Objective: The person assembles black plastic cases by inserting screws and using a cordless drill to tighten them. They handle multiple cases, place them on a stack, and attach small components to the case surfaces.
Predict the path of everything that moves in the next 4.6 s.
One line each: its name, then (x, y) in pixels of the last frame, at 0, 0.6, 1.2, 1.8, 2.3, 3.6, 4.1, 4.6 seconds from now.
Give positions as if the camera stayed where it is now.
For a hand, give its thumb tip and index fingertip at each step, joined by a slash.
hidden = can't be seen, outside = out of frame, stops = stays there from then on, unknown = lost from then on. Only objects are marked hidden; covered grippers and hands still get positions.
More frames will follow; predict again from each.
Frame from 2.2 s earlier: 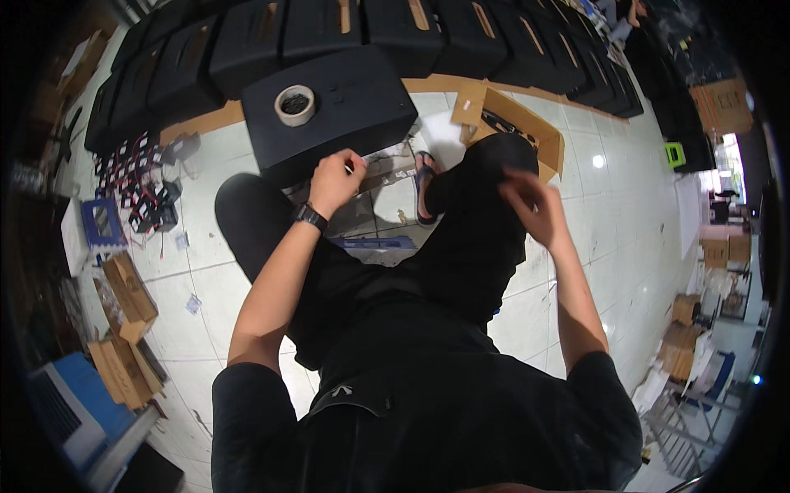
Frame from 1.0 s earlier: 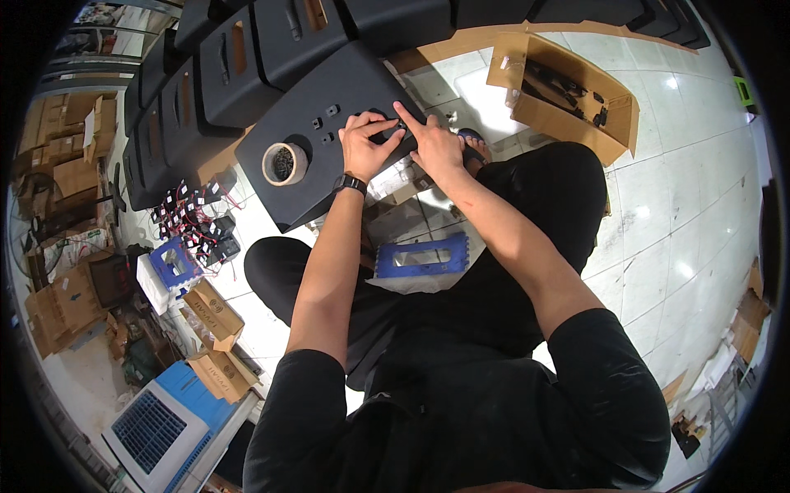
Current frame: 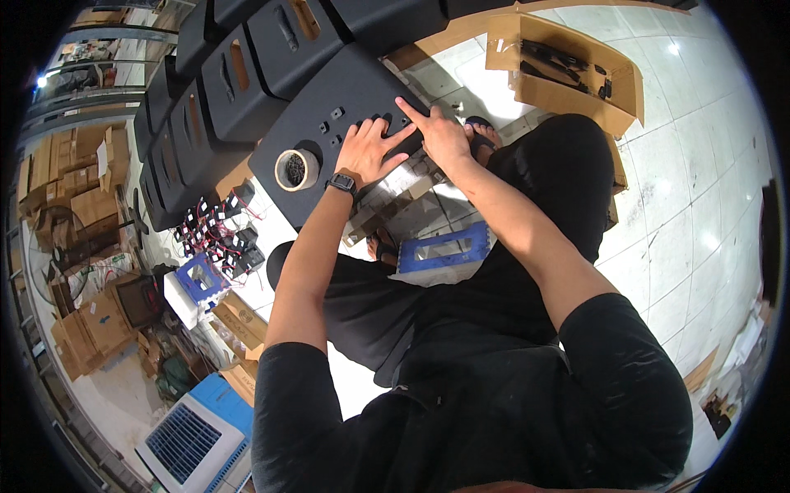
small black rubber foot: (337, 112) (337, 112) (337, 112) (337, 112) (334, 115) (332, 65) (343, 59) (348, 58)
left hand: (405, 156)/(414, 128) (411, 160)/(418, 130) (409, 156)/(416, 124) (405, 159)/(413, 124) (348, 122)/(337, 100) (338, 75)/(329, 66) (345, 68)/(339, 58) (352, 67)/(344, 56)
right hand: (430, 129)/(399, 100) (432, 144)/(406, 100) (432, 138)/(404, 95) (434, 130)/(402, 99) (427, 134)/(402, 81) (340, 103)/(343, 52) (348, 104)/(351, 52) (350, 105)/(356, 52)

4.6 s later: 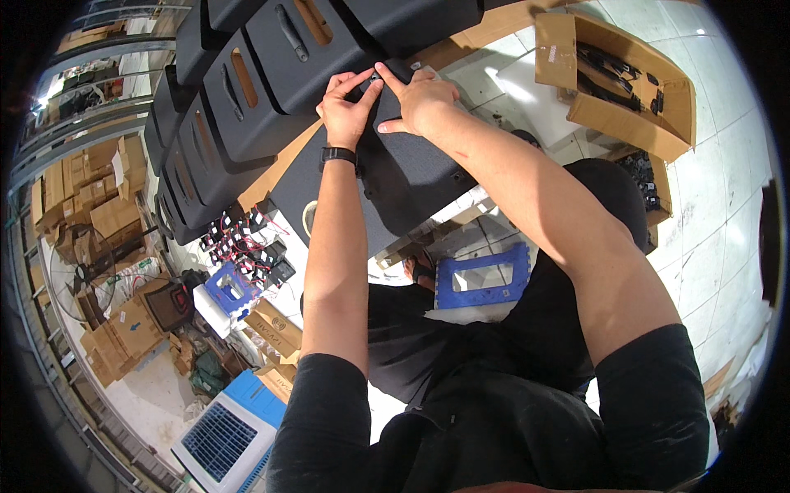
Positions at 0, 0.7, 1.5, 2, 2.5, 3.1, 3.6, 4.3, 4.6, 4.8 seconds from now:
left hand: (379, 84)/(367, 70) (370, 110)/(371, 75) (371, 113)/(377, 72) (378, 114)/(381, 72) (389, 95)/(378, 81) (385, 97)/(377, 75) (373, 107)/(379, 76) stops

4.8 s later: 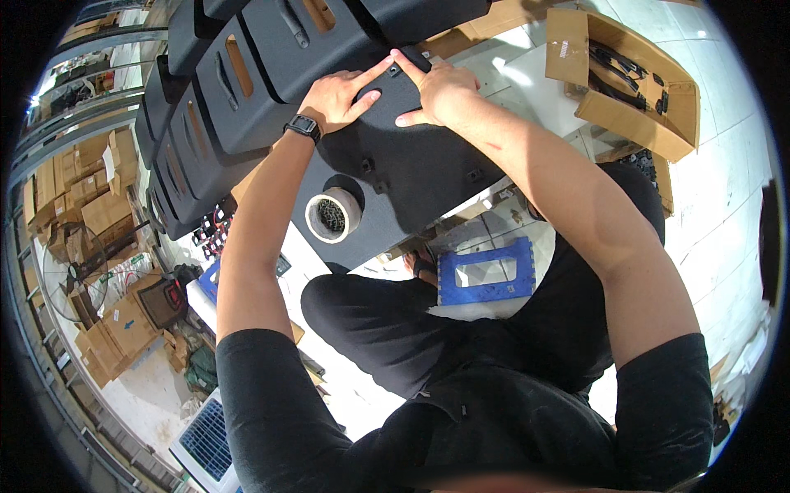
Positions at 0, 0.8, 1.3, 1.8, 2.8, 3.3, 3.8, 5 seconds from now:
small black rubber foot: (367, 165) (367, 165) (367, 165) (367, 165) (367, 165) (293, 183) stops
left hand: (378, 94)/(390, 62) (397, 75)/(388, 63) (343, 187)/(311, 170) (383, 156)/(357, 155) (302, 202)/(285, 193) (300, 185)/(289, 180) (316, 193)/(285, 181) (303, 189)/(273, 181)
right hand: (399, 123)/(396, 51) (400, 120)/(395, 49) (409, 121)/(426, 48) (359, 106)/(329, 59) (308, 187)/(278, 184) (315, 180)/(280, 179) (313, 178)/(281, 173) (314, 177)/(285, 169)

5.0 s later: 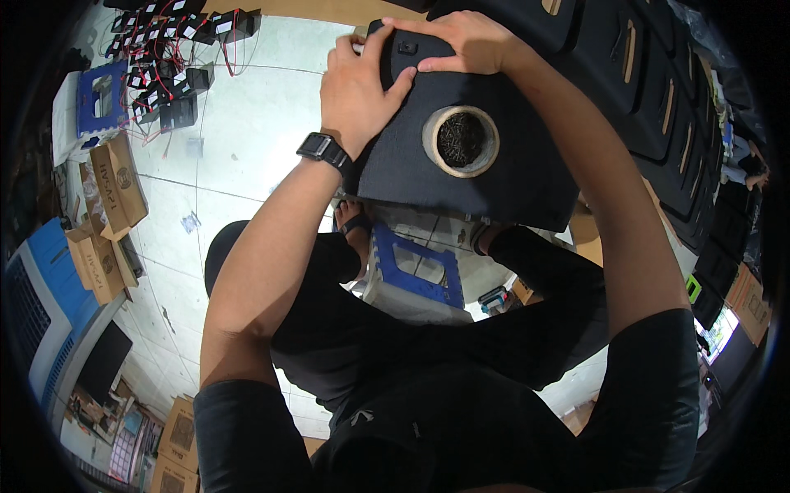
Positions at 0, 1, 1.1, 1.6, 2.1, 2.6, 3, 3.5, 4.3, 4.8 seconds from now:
small black rubber foot: (407, 48) (405, 36) (404, 35) (406, 36) (406, 36) (413, 36) (408, 37) (410, 32) stops
small black rubber foot: hidden hidden hidden hidden hidden hidden hidden hidden (462, 180) (489, 170)
left hand: (409, 66)/(392, 21) (401, 41)/(388, 29) (402, 42)/(389, 30) (404, 53)/(392, 27) (407, 71)/(388, 29) (417, 46)/(413, 25) (408, 42)/(400, 33) (430, 39)/(412, 17) (458, 168)/(505, 103) (406, 40)/(404, 18)
right hand: (417, 67)/(391, 24) (418, 67)/(391, 23) (416, 67)/(389, 25) (421, 67)/(393, 21) (418, 67)/(389, 23) (424, 65)/(407, 26) (418, 67)/(394, 26) (454, 56)/(448, 6) (458, 196)/(469, 182) (485, 178)/(493, 163)

